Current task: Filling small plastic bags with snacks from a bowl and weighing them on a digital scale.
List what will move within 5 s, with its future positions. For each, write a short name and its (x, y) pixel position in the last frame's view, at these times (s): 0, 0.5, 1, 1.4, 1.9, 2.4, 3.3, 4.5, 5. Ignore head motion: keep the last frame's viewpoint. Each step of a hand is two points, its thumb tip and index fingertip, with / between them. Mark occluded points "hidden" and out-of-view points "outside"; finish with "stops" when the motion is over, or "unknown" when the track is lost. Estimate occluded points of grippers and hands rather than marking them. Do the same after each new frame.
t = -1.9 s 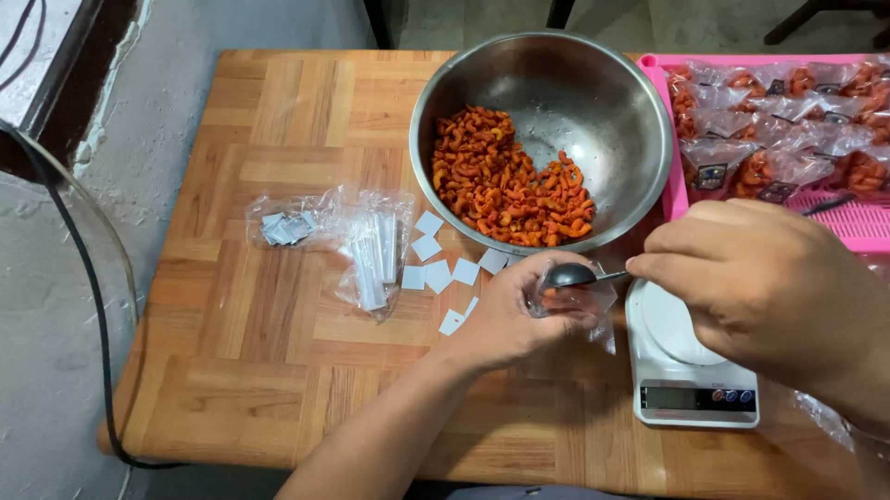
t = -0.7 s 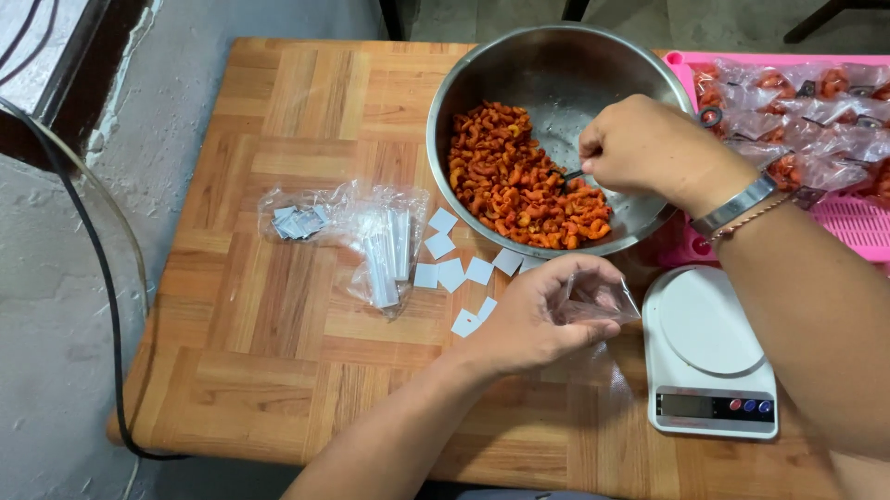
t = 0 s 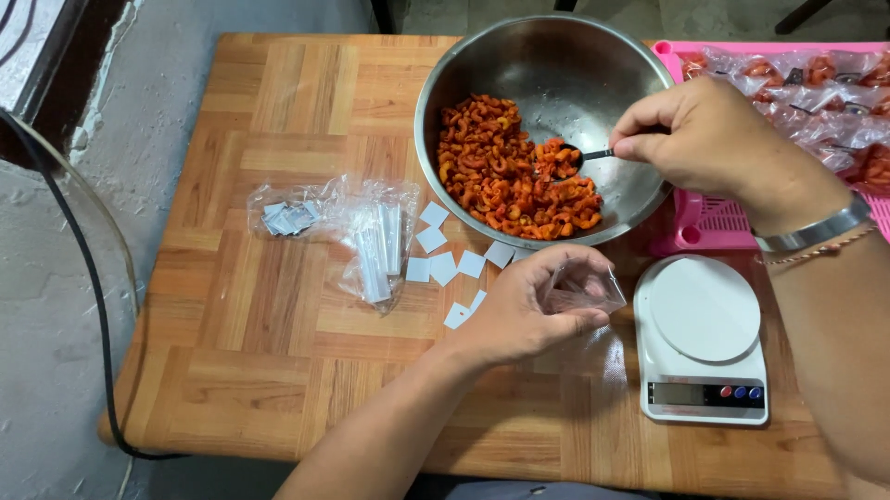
black measuring spoon: (587, 156) (646, 250) (631, 286) (683, 366) (625, 404) (614, 394) (613, 71) (570, 122) (604, 111)
small clear plastic snack bag: (581, 293) (581, 296) (586, 307) (588, 310) (605, 333) (590, 328) (606, 303) (580, 288) (574, 283)
left hand: (603, 318)/(608, 273) (604, 318)/(609, 269) (595, 322)/(617, 290) (613, 338)/(624, 298) (623, 375)/(645, 324) (609, 363)/(635, 306) (619, 330)/(634, 301) (608, 334)/(612, 265) (602, 319)/(609, 266)
right hand: (619, 145)/(606, 151) (678, 235)/(677, 239) (712, 277)/(683, 292) (663, 350)/(647, 324) (641, 353)/(634, 373) (670, 350)/(644, 362) (658, 67)/(635, 78) (619, 106)/(584, 122) (650, 99)/(623, 113)

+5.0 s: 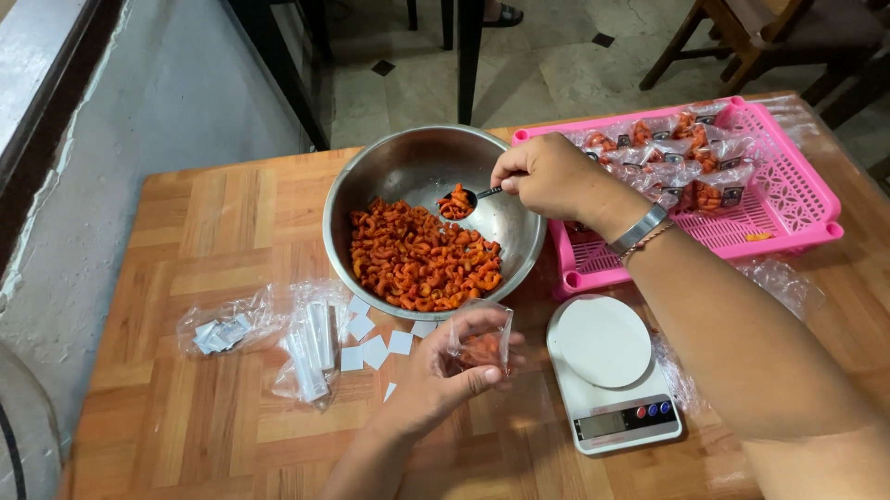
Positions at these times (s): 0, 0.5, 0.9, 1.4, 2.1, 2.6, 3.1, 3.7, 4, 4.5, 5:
black measuring spoon: (478, 196) (488, 201) (503, 210) (502, 287) (485, 195) (461, 230) (467, 241) (468, 217) (480, 215) (495, 261) (495, 289)
small clear plastic snack bag: (477, 344) (479, 345) (472, 338) (474, 336) (464, 326) stops
left hand: (503, 372)/(505, 322) (504, 379)/(506, 322) (500, 373)/(501, 315) (497, 364)/(493, 299) (494, 357)/(490, 306) (490, 357)/(488, 305) (490, 358)/(488, 305) (495, 362)/(490, 297) (492, 357)/(486, 296) stops
right hand: (510, 182)/(494, 194) (518, 191)/(503, 201) (535, 198)/(518, 207) (579, 265)/(514, 276) (507, 191)/(511, 197) (479, 222)/(483, 226) (497, 226)/(494, 239) (486, 209)/(482, 214) (502, 207)/(490, 210) (520, 254)/(507, 258) (551, 271)/(522, 284)

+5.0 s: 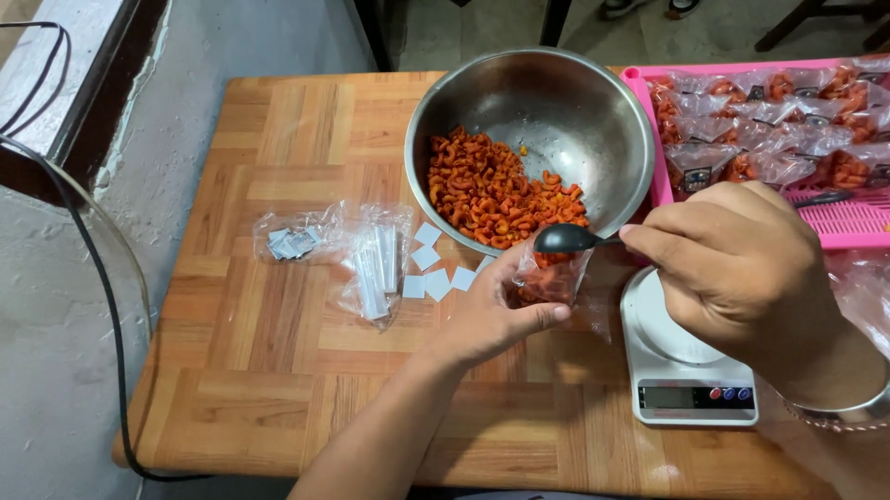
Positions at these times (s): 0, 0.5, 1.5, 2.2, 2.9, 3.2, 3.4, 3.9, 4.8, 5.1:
black measuring spoon: (592, 240) (579, 168) (589, 196) stops
small clear plastic snack bag: (545, 276) (550, 277) (554, 278) (561, 312) (568, 305) (573, 307) (567, 302) (565, 323) (697, 304) (697, 299)
left hand: (570, 311)/(574, 251) (576, 315)/(577, 247) (572, 313)/(581, 260) (586, 326)/(596, 311) (582, 321)/(590, 308) (594, 324)/(603, 306) (584, 312)/(597, 294) (594, 330)/(598, 308) (609, 359)/(623, 346) (608, 362)/(617, 356)
right hand: (670, 227)/(632, 238) (612, 168)/(609, 160) (618, 247)/(605, 214) (579, 314)/(571, 317) (600, 309)/(603, 277) (605, 307)/(598, 303) (603, 325)/(608, 243) (564, 348)/(575, 267) (693, 318)/(714, 299) (702, 317)/(720, 280)

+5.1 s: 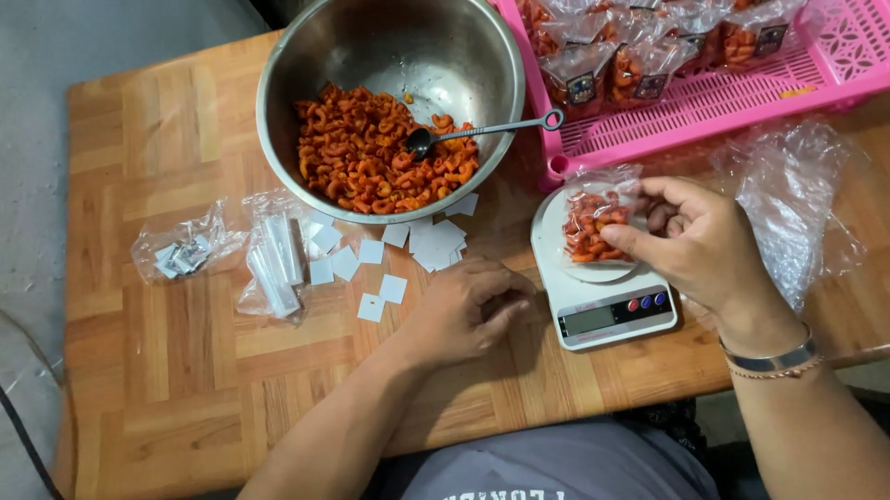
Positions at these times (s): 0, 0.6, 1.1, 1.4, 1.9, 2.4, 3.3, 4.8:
small clear plastic snack bag: (599, 218) (600, 219) (600, 219) (594, 229) (510, 318) (479, 312) (489, 314) (614, 230)
left hand: (523, 304)/(531, 296) (522, 299)/(531, 294) (516, 296)/(527, 293) (512, 290)/(526, 286) (536, 353)/(543, 303) (503, 331)/(502, 283) (502, 342)/(511, 291) (504, 358)/(517, 306)
right hand: (608, 236)/(623, 192) (679, 262)/(674, 246) (658, 191)/(648, 174) (619, 198)/(620, 215) (622, 311)/(619, 276) (684, 316)/(635, 308) (533, 408)/(534, 420) (650, 214)/(653, 214)

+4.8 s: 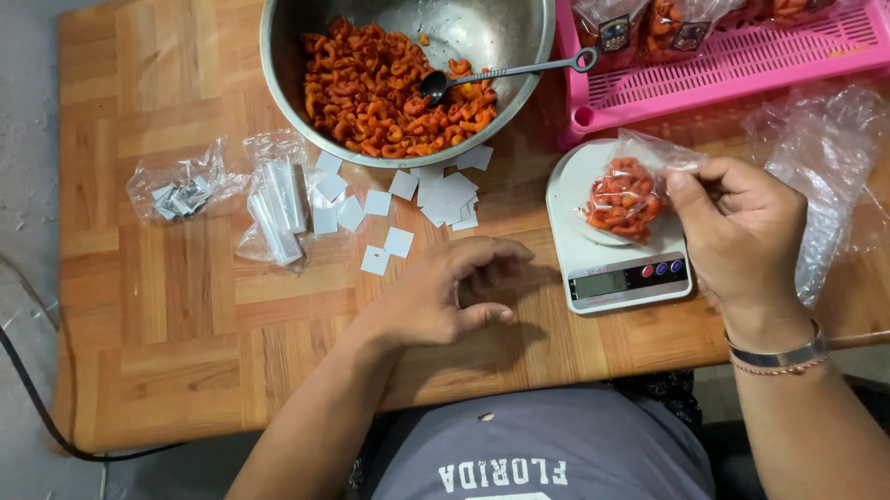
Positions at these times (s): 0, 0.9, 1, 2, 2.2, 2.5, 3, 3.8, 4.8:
black measuring spoon: (501, 72) (501, 72) (501, 72) (501, 72) (501, 72) (501, 72) (446, 83) (455, 67) (486, 158)
small clear plastic snack bag: (633, 192) (629, 188) (629, 188) (631, 189) (621, 196) (495, 223) (485, 228) (474, 217) (466, 207)
left hand: (509, 315)/(526, 263) (507, 314)/(521, 286) (510, 315)/(523, 286) (506, 323)/(523, 293) (506, 318)/(522, 280) (513, 316)/(479, 179) (487, 266)/(469, 188) (481, 256)/(458, 196) (472, 247)/(450, 192)
right hand: (674, 174)/(678, 173) (724, 174)/(732, 156) (723, 169)/(732, 147) (670, 147)/(681, 120) (647, 163)/(655, 162) (493, 218)/(501, 226) (465, 85)/(500, 95) (508, 32)/(498, 59) (536, 146)/(523, 132)

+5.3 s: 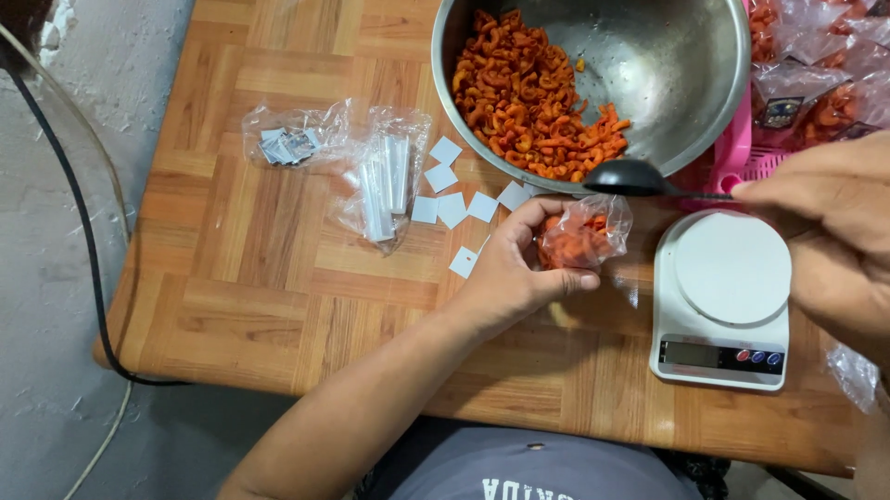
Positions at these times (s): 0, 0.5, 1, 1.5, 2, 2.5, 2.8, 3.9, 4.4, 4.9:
black measuring spoon: (667, 190) (623, 72) (601, 87) (625, 89) (665, 101) (700, 132) (666, 210) (646, 92) stops
small clear plastic snack bag: (581, 235) (581, 237) (589, 240) (587, 240) (589, 240) (584, 237) (585, 239) (598, 263) (745, 262) (751, 252)
left hand: (597, 285)/(581, 217) (594, 289)/(581, 218) (598, 291)/(589, 222) (595, 289)/(588, 221) (598, 289)/(589, 221) (594, 285)/(583, 218) (596, 286)/(585, 218) (596, 299)/(605, 225) (597, 317)/(626, 248) (593, 317)/(628, 267)
right hand: (730, 214)/(737, 187) (692, 82)/(661, 74) (673, 96)/(649, 99) (695, 77)/(660, 80) (737, 85)/(706, 90) (753, 126)/(743, 120) (727, 228)/(725, 210) (617, 280)/(629, 233) (813, 240)/(836, 238) (857, 278)/(878, 259)

